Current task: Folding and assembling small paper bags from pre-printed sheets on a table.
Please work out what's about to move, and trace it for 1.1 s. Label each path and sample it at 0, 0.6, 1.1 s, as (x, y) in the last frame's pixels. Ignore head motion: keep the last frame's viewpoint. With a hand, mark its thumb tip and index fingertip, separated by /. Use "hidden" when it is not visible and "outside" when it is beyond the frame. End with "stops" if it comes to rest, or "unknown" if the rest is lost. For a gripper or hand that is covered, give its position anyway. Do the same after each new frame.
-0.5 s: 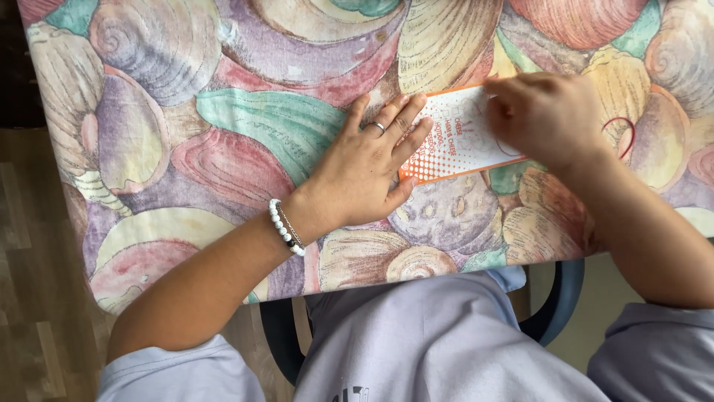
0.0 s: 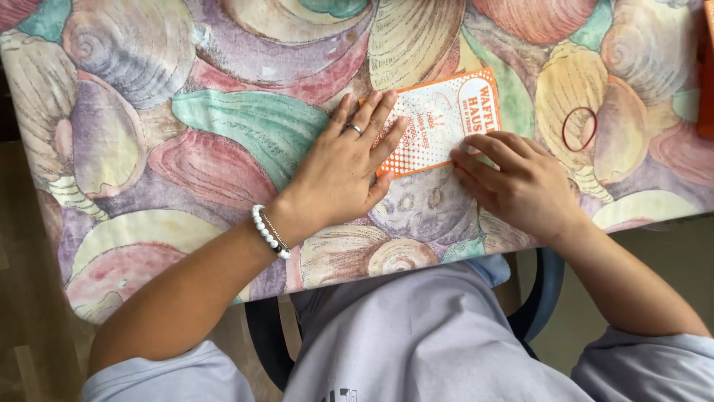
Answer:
left hand: (396, 174)/(410, 118) (399, 179)/(393, 104) (400, 176)/(391, 101)
right hand: (456, 170)/(452, 155) (452, 152)/(451, 116) (495, 88)/(501, 73)

